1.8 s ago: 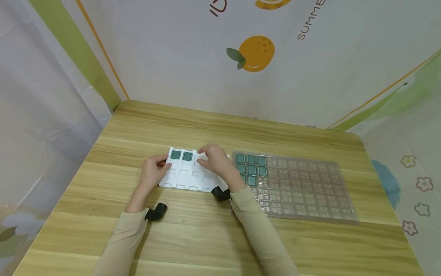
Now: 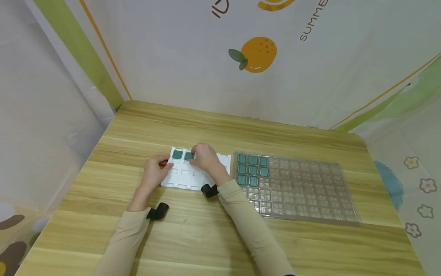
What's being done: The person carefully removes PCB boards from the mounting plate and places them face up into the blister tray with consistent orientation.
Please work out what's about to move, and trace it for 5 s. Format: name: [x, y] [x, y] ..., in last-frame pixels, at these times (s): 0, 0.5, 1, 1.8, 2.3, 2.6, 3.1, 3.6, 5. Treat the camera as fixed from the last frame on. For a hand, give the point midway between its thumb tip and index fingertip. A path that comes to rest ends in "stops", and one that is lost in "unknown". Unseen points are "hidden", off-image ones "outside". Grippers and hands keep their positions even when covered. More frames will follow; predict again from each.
green square PCB board: [189, 156] [195, 159] [200, 162] [221, 167] [239, 172] [254, 175] [265, 181] [265, 182] hidden
right hand: [187, 157] [193, 161] [199, 163] [219, 169] [237, 174] [251, 177] [263, 182] [265, 184] [230, 167]

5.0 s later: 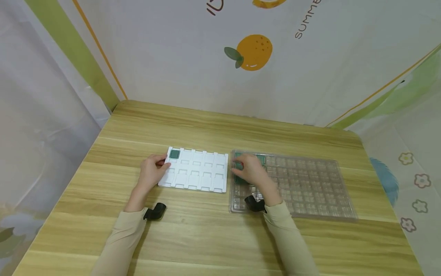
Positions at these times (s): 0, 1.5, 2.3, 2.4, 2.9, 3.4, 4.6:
green square PCB board: [174, 154] [174, 154] [175, 154] [175, 154] [174, 154] [175, 154] [191, 157]
right hand: [228, 166] [178, 155] [171, 156] [171, 156] [171, 156] [172, 155] [188, 158]

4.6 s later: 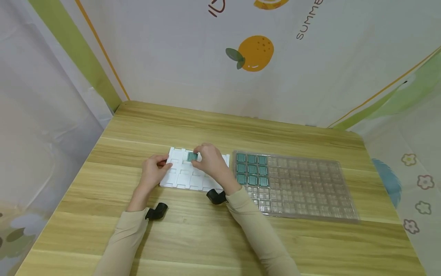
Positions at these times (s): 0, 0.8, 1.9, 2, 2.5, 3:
green square PCB board: [192, 157] [211, 166] [240, 176] [244, 178] [253, 187] hidden
right hand: [189, 158] [208, 168] [237, 178] [241, 180] [251, 190] unknown

